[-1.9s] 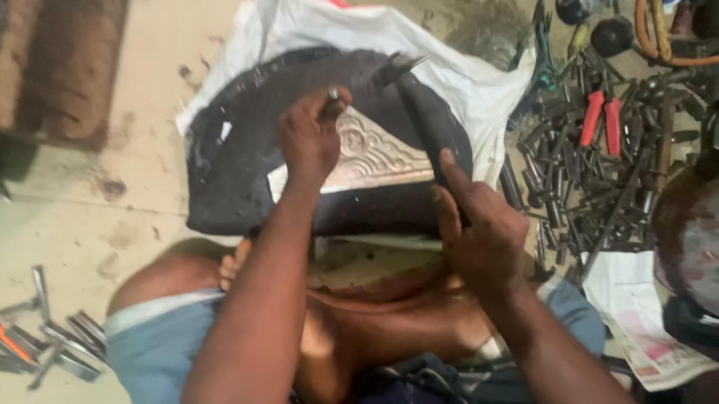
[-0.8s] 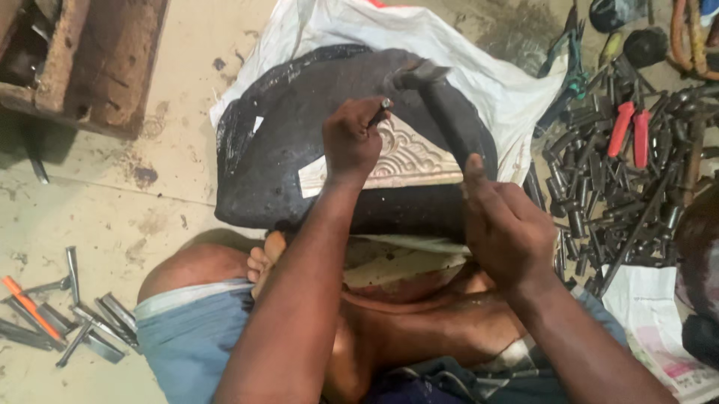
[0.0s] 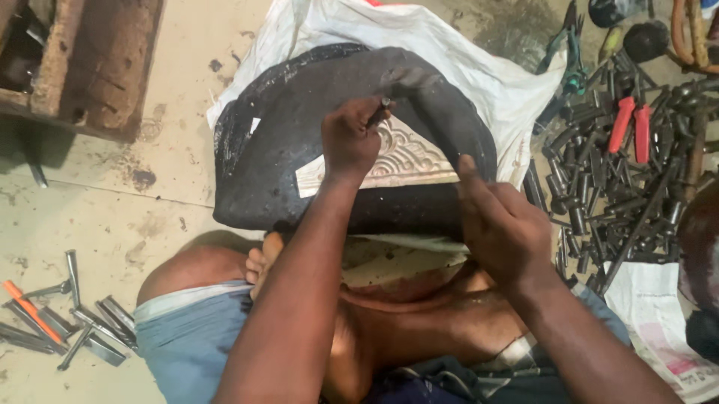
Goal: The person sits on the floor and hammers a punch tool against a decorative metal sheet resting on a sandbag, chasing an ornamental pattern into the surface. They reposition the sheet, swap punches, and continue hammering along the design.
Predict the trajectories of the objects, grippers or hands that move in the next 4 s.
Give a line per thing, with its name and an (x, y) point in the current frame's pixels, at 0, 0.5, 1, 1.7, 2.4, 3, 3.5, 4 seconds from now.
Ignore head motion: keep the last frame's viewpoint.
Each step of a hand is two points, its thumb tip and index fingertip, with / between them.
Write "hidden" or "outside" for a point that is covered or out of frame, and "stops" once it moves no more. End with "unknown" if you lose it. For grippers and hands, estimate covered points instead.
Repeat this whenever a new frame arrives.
small hammer with dark handle: (445, 129) (446, 132) (449, 134) (446, 137) (488, 142) (456, 145) (435, 139) (429, 136)
slim steel punch: (381, 110) (384, 112) (386, 114) (387, 117) (350, 93) (380, 110) (376, 113) (370, 113)
left hand: (375, 115)/(387, 102) (378, 116)/(391, 104) (382, 116)/(393, 107) (389, 116)/(397, 109) (357, 106)/(374, 94) (381, 110)/(386, 101) (378, 111)/(384, 102) (365, 120)/(381, 103)
right hand: (461, 189)/(457, 158) (463, 190)/(459, 158) (462, 194)/(460, 162) (461, 198)/(459, 166) (474, 200)/(500, 158) (453, 192)/(463, 155) (445, 188)/(454, 151) (440, 188)/(442, 149)

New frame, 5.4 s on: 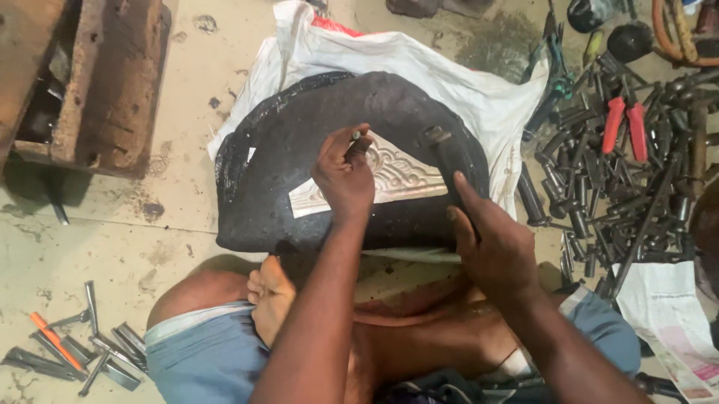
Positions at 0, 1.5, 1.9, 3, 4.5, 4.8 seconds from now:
small hammer with dark handle: (458, 185) (423, 162) (419, 156) (417, 155) (563, 401) (563, 401)
triangular embossed metal sheet: (384, 175) (384, 175) (384, 175) (384, 175) (350, 286) (403, 380)
slim steel punch: (356, 144) (370, 141) (371, 139) (370, 139) hidden (305, 328)
left hand: (360, 142)/(365, 124) (365, 152)/(373, 136) (369, 145)/(374, 132) (372, 138)/(377, 134) (311, 275)/(319, 253) (341, 338)/(357, 294)
right hand: (452, 214)/(461, 174) (448, 194)/(419, 157) (448, 192)/(420, 153) (444, 187)/(420, 148) (353, 389)/(323, 371) (455, 335)/(447, 296)

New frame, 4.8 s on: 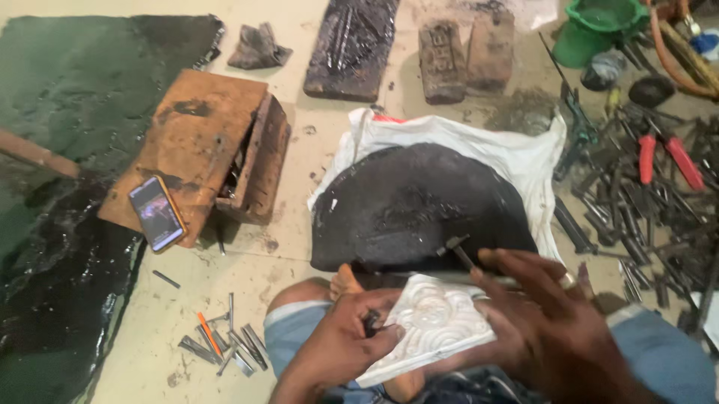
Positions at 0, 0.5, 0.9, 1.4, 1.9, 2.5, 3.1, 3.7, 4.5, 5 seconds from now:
triangular embossed metal sheet: (429, 325) (454, 388) (450, 386) (433, 388) (450, 389) (446, 385) (429, 358) (428, 311) (425, 330) (427, 363)
slim steel punch: (372, 321) (406, 349) (405, 347) (408, 360) (405, 357) (402, 354) (372, 339) (361, 314) (359, 329) (369, 330)
left hand: (398, 329)/(410, 299) (428, 356)/(443, 341) (434, 356)/(443, 341) (431, 366)/(432, 356) (432, 366)/(437, 354) (429, 366)/(441, 344) (399, 346)/(407, 329) (388, 312)/(391, 290) (388, 327)/(395, 307) (399, 335)/(414, 319)
right hand: (482, 321)/(471, 288) (464, 351)/(451, 339) (450, 348)/(438, 329) (442, 362)/(438, 344) (454, 356)/(444, 346) (454, 350)/(443, 348) (614, 302)/(604, 293) (604, 317)/(605, 302) (556, 327)/(550, 309) (571, 320)/(559, 303)

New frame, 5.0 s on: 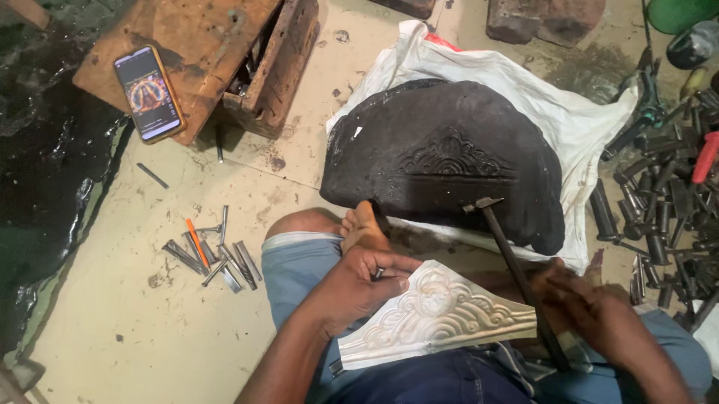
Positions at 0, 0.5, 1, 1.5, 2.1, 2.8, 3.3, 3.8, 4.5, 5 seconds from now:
triangular embossed metal sheet: (436, 319) (441, 324) (441, 318) (435, 313) (432, 306) (428, 296) (425, 290) (433, 247) (658, 72) (461, 160)
slim steel punch: (376, 273) (377, 275) (373, 273) (370, 271) (366, 269) (360, 264) (355, 262) (366, 241) (316, 195) hidden
left hand: (408, 284)/(425, 271) (409, 289)/(426, 276) (403, 286)/(421, 272) (400, 282)/(416, 266) (396, 279)/(413, 262) (389, 269)/(403, 256) (384, 265)/(398, 249) (394, 237)/(398, 213) (346, 180)/(350, 163) (412, 192)/(410, 164)
right hand: (566, 299)/(557, 280) (560, 301)/(552, 281) (545, 306)/(539, 289) (576, 303)/(567, 285) (573, 300)/(568, 279) (579, 300)/(568, 275) (573, 309)/(566, 280) (459, 311)/(441, 281) (680, 110)/(684, 109) (511, 188)/(502, 193)

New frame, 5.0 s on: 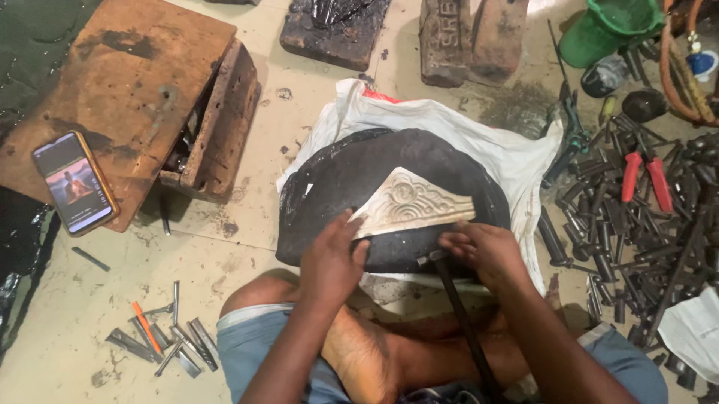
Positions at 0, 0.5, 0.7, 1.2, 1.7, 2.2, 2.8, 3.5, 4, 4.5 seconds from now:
small hammer with dark handle: (463, 323) (463, 323) (463, 323) (463, 323) (464, 321) (506, 383) (479, 287) (470, 287) (459, 310) (466, 321)
slim steel punch: hidden hidden hidden hidden (274, 271) (268, 282) (134, 388) (201, 283) stops
steel chasing punch: outside outside outside outside outside outside outside outside (305, 391) (280, 362)
steel punch with flared head: outside outside outside outside outside outside outside outside (301, 387) (276, 357)
left hand: (366, 243)/(361, 215) (378, 240)/(378, 211) (379, 231)/(374, 211) (371, 217)/(361, 189) (280, 254)/(265, 226) (288, 249)/(278, 230) (170, 364)/(166, 358) (205, 277)/(185, 265) outside/(351, 398) (268, 381)/(267, 337)
right hand: (462, 222)/(456, 226) (439, 232)/(440, 213) (440, 239)/(439, 219) (448, 250)/(454, 222) (450, 313)/(460, 274) (487, 329)/(503, 289) (485, 271)/(498, 243) (470, 300)/(480, 263) (447, 314)/(452, 278) (442, 316)/(447, 282)

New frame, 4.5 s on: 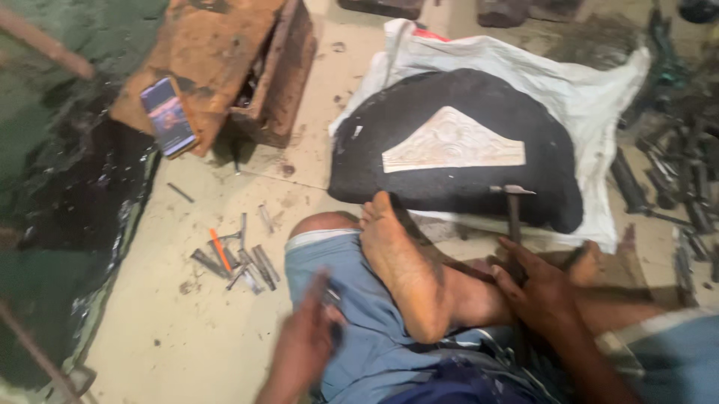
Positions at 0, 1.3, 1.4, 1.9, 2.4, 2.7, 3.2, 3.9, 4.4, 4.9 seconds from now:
small hammer with dark handle: (517, 252) (533, 252) (533, 252) (595, 244) (622, 262) (593, 269) (591, 284) (563, 200) (535, 188) (539, 186)
steel chasing punch: (333, 294) (283, 215) (297, 211) (306, 210) (318, 191) (359, 135) (440, 121) (468, 139) (475, 138) (480, 138)
steel punch with flared head: (329, 288) (269, 210) (259, 220) stops
left hand: (322, 312)/(322, 274) (292, 215)/(281, 200) (301, 207)/(292, 198) (322, 203)/(317, 198) (333, 185)/(329, 178) (373, 143)/(371, 137) (453, 119)/(453, 111) (468, 145)/(478, 131) (468, 145)/(482, 132) (466, 147)/(486, 132)
right hand: (495, 270)/(503, 237) (537, 260)/(535, 233) (534, 261)/(532, 234) (575, 262)/(600, 230) (594, 285)/(633, 255) (559, 179)/(585, 142) (553, 127)/(569, 95) (557, 236)/(577, 204) (537, 225)/(547, 199) (534, 216)/(544, 193)

